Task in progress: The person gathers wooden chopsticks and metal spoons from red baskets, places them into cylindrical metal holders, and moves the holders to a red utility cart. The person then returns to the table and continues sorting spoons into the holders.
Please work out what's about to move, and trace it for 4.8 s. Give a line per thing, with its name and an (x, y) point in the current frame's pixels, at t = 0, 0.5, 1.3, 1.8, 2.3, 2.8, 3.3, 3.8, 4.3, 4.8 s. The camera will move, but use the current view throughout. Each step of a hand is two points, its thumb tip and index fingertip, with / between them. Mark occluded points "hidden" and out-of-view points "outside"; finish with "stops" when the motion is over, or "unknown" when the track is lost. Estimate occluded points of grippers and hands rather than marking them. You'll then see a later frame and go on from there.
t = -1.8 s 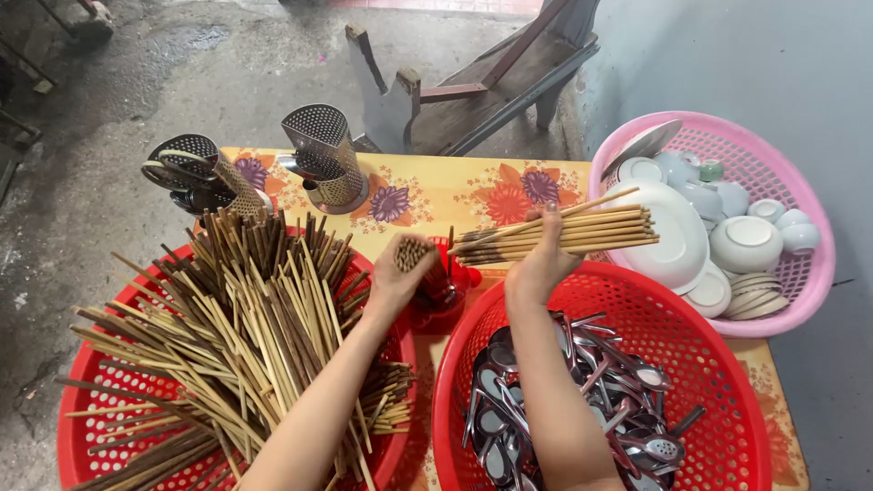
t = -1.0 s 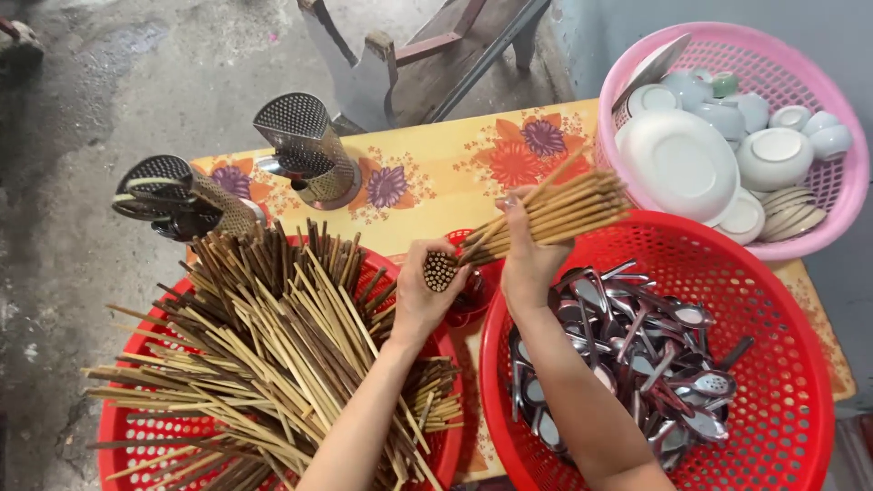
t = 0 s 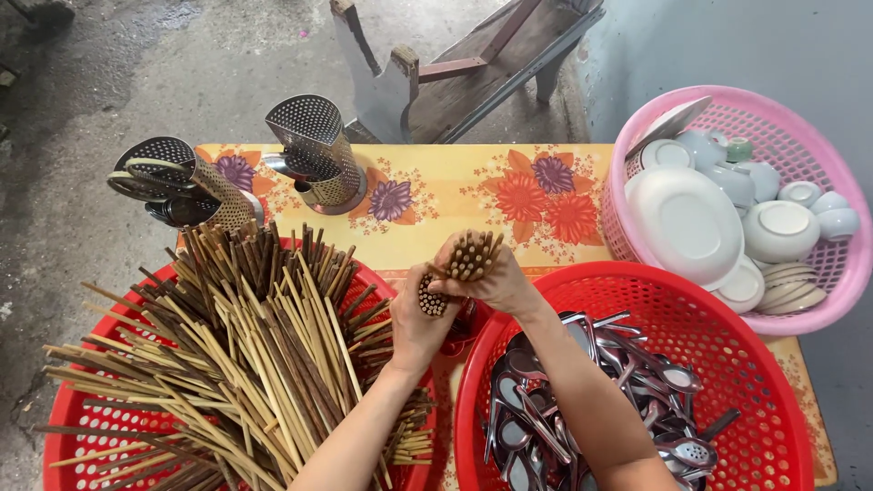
bundle of light wooden chopsticks: (469, 261) (463, 269) (451, 263) (455, 261) (463, 258) (465, 270) (490, 284) (474, 289) (552, 285) (560, 279)
bundle of wooden chopsticks: (432, 296) (431, 299) (440, 270) (446, 265) (453, 267) (452, 270) (454, 286) stops
left hand: (457, 301)/(440, 272) (462, 307)/(419, 239) (479, 258)/(467, 229) (469, 254)/(467, 240) (477, 250)/(475, 236) (486, 249)/(483, 249) (483, 255)/(488, 256) (484, 255)/(498, 240) (454, 251)/(467, 211) (482, 277)/(485, 261)
right hand: (435, 290)/(437, 268) (437, 302)/(437, 280) (438, 276)/(440, 233) (459, 266)/(470, 255) (463, 295)/(473, 250) (468, 292)/(471, 260) (474, 296)/(472, 270) (459, 316)/(474, 306) (516, 273)/(516, 276) (532, 253)/(532, 255)

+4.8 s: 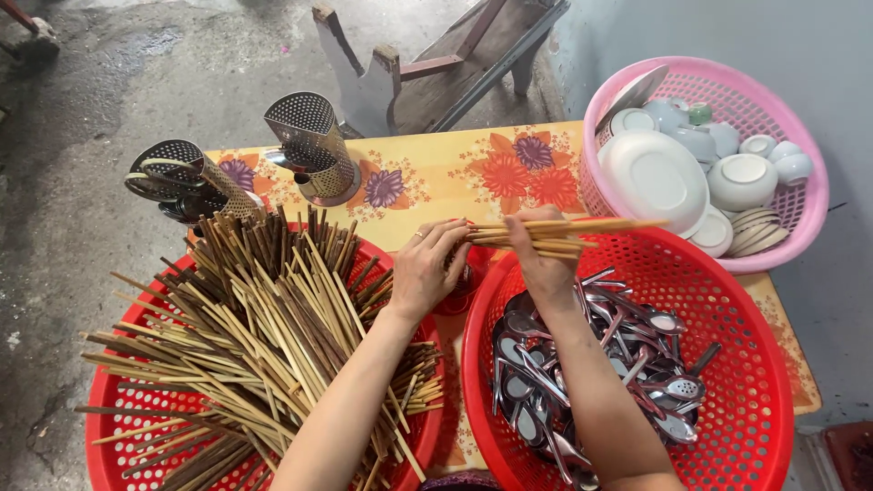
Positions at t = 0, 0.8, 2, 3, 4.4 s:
bundle of light wooden chopsticks: (539, 237) (448, 227) (439, 236) (454, 239) (454, 239)
left hand: (470, 248)/(471, 232) (468, 253)/(421, 193) (455, 265)/(418, 202) (466, 276)/(399, 206) (458, 331)/(448, 302)
right hand: (511, 217)/(512, 219) (434, 210)/(450, 152) (413, 248)/(426, 194) (635, 296)/(607, 273) (458, 291)/(462, 265)

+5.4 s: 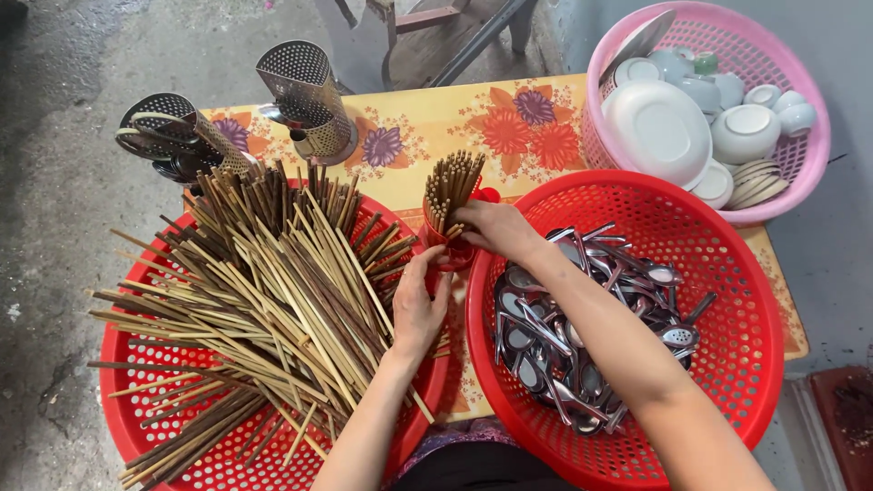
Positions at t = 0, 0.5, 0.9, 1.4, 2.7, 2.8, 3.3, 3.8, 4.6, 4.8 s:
stack of metal spoons: hidden (490, 197) (515, 212) (536, 304) (532, 346) (544, 343) (543, 364) (545, 382) (578, 377) (556, 378)
left hand: (451, 274)/(445, 249) (452, 275)/(447, 249) (491, 269)/(480, 230) (551, 330)/(542, 314) (548, 331)/(548, 314) (551, 304)/(576, 329) (543, 334)/(536, 312) (521, 362)/(523, 333) (568, 338)/(550, 334) (549, 345)/(542, 343)
right hand: (463, 236)/(457, 219) (490, 198)/(491, 178) (526, 213)/(524, 184) (538, 295)/(533, 268) (564, 305)/(531, 285) (609, 302)/(588, 268) (638, 328)/(631, 310) (553, 289)/(553, 284) (597, 352)/(586, 338) (593, 366)/(579, 354)

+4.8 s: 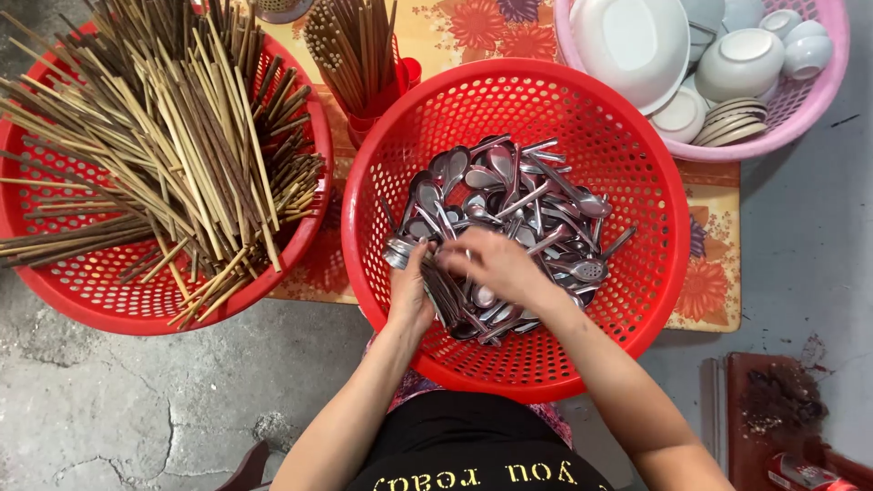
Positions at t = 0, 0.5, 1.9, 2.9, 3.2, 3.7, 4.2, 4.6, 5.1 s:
stack of metal spoons: (427, 276) (417, 274) (418, 273) (412, 273) (410, 262) (414, 274) stops
right hand: (445, 259)/(443, 249) (434, 206)/(440, 195) (448, 233)/(438, 210) (468, 148)/(477, 131) (419, 256)/(403, 219) (475, 158)/(467, 139) (477, 176)/(478, 172) (451, 281)/(438, 261) (435, 234)/(426, 219)

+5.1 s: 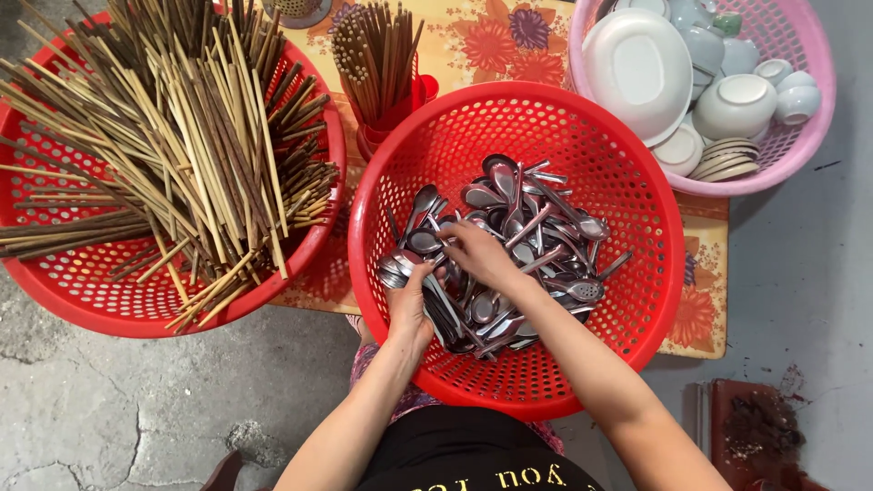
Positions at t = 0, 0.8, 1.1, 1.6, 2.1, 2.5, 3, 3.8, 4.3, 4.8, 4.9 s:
stack of metal spoons: (424, 289) (414, 271) (403, 269) (388, 160) (413, 41) (433, 60) (369, 66) (376, 92) (382, 106) (366, 116) (366, 112)
left hand: (441, 262)/(428, 265) (429, 240)/(410, 240) (421, 243)/(412, 238) (432, 172)/(375, 112) (442, 47)/outside (462, 75)/(432, 19) (399, 61)/(367, 34) (395, 82)/(374, 57) (400, 124)/(355, 46) (367, 142)/(351, 62) (364, 140)/(351, 64)
right hand: (446, 252)/(437, 237) (432, 253)/(418, 233) (427, 296)/(430, 232) (384, 214)/(403, 124) (424, 64)/(422, 60) (435, 80)/(437, 69) (412, 93)/(402, 81) (410, 103)/(391, 85) (414, 112)/(399, 88) (382, 137)/(363, 93) (381, 117)/(365, 94)

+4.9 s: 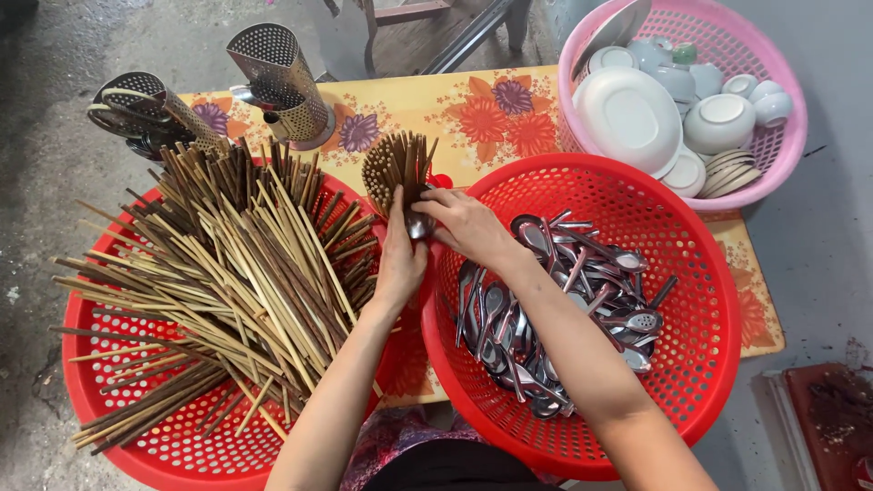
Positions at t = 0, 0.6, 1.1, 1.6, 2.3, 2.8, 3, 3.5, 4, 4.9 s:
stack of metal spoons: (420, 224) (449, 173) (453, 182) (438, 205) (436, 187) (446, 202) (423, 213) (420, 201) (414, 218) (419, 206)
left hand: (421, 246)/(401, 188) (426, 244)/(397, 194) (431, 218)/(419, 172) (435, 231)/(409, 185) (437, 226)/(429, 185) (413, 255)/(393, 212) (414, 259)/(395, 215) (417, 253)/(395, 210) (400, 251)/(390, 210) (404, 268)/(401, 221)
right hand: (433, 225)/(415, 208) (472, 177)/(469, 164) (470, 188)/(468, 178) (458, 217)/(451, 204) (453, 189)/(442, 174) (461, 193)/(456, 188) (427, 204)/(433, 211) (430, 194)/(435, 190) (426, 223)/(432, 219) (426, 182)/(423, 186)

